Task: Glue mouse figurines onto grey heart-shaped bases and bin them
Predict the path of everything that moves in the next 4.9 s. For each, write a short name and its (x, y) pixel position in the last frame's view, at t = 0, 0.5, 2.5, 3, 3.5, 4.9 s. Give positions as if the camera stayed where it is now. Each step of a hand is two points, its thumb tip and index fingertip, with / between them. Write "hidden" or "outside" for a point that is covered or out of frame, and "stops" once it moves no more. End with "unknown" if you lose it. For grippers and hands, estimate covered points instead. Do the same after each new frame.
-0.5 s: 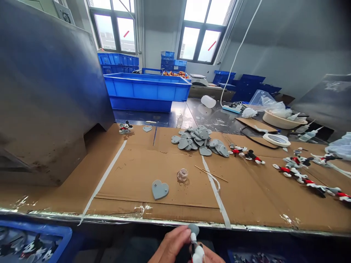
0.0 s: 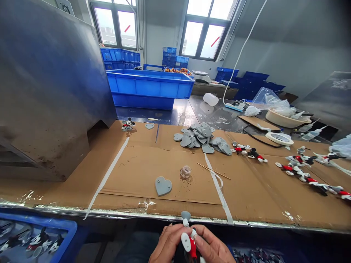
mouse figurine with red shorts: hidden (199, 253) hidden hidden hidden (170, 223)

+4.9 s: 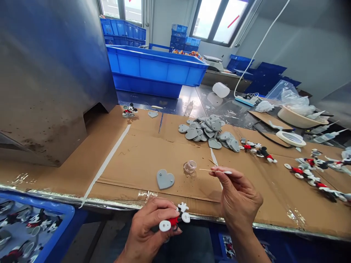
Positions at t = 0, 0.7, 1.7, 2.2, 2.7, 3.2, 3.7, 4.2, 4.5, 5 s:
mouse figurine with red shorts: (173, 221) (174, 220) (175, 212) (182, 203) stops
wooden cotton swab: (215, 171) (205, 159) (203, 161) (211, 165) (212, 192) (209, 196) (219, 187) (204, 159) stops
left hand: (181, 228)/(183, 215) (179, 230)/(183, 217) (181, 220)/(181, 208) (187, 210)/(186, 198) stops
right hand: (217, 169)/(222, 170) (206, 158)/(207, 159) (204, 157)/(209, 161) (212, 161)/(218, 165) (213, 190)/(220, 194) (209, 197)/(213, 200) (221, 185)/(227, 188) (204, 158)/(208, 160) (203, 157)/(208, 159) (205, 155)/(211, 160)

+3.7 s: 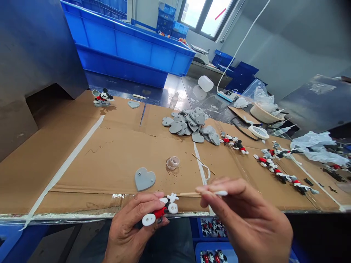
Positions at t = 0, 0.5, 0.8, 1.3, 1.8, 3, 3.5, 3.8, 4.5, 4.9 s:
wooden cotton swab: (202, 194) (186, 157) (186, 156) (188, 157) (194, 191) (204, 208) (186, 156) (185, 157) (179, 202) (166, 209)
right hand: (203, 189)/(209, 192) (186, 155)/(191, 157) (185, 154)/(190, 156) (188, 152)/(193, 156) (195, 184)/(203, 187) (207, 199)/(216, 202) (186, 155)/(190, 157) (185, 155)/(190, 158) (182, 196)/(190, 199) (166, 206)/(173, 213)

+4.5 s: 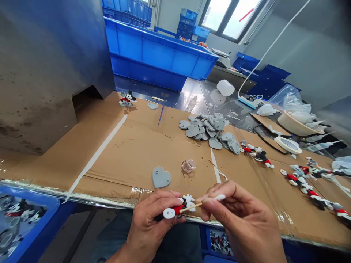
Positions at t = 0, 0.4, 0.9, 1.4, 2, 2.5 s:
wooden cotton swab: (201, 204) (188, 208) (185, 217) (212, 202) (204, 159) (204, 162)
right hand: (205, 198)/(212, 202) (188, 205)/(194, 213) (185, 219)/(184, 222) (213, 192)/(220, 195) (203, 158)/(208, 161) (203, 159)/(208, 162)

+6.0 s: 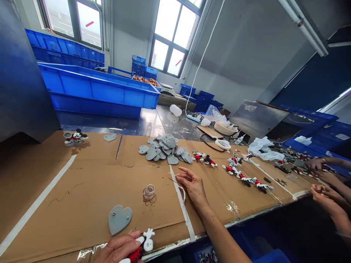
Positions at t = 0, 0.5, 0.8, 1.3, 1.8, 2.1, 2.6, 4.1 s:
mouse figurine with red shorts: hidden hidden hidden outside outside outside (108, 227) (127, 215)
right hand: (176, 176)/(178, 168) (178, 177)/(178, 167) (181, 176)/(182, 167) (156, 254)/(144, 261) outside/(137, 261) outside/(127, 242) (117, 234)/(123, 207) (120, 229)/(129, 216)

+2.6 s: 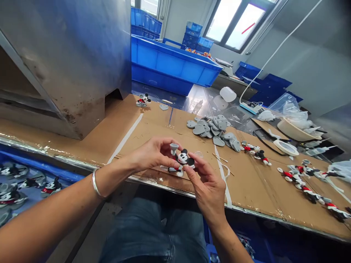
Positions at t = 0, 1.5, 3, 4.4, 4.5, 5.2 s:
mouse figurine with red shorts: (180, 159) (189, 160) (188, 164) (184, 160) (185, 160) (182, 158)
left hand: (182, 166)/(183, 151) (180, 161)/(186, 158) (181, 160)/(186, 161) (173, 155)/(177, 154) (173, 154)/(174, 154) (173, 157)/(175, 159)
right hand: (185, 166)/(187, 153) (182, 166)/(187, 162) (179, 166)/(187, 163) (180, 165)/(185, 161) stops

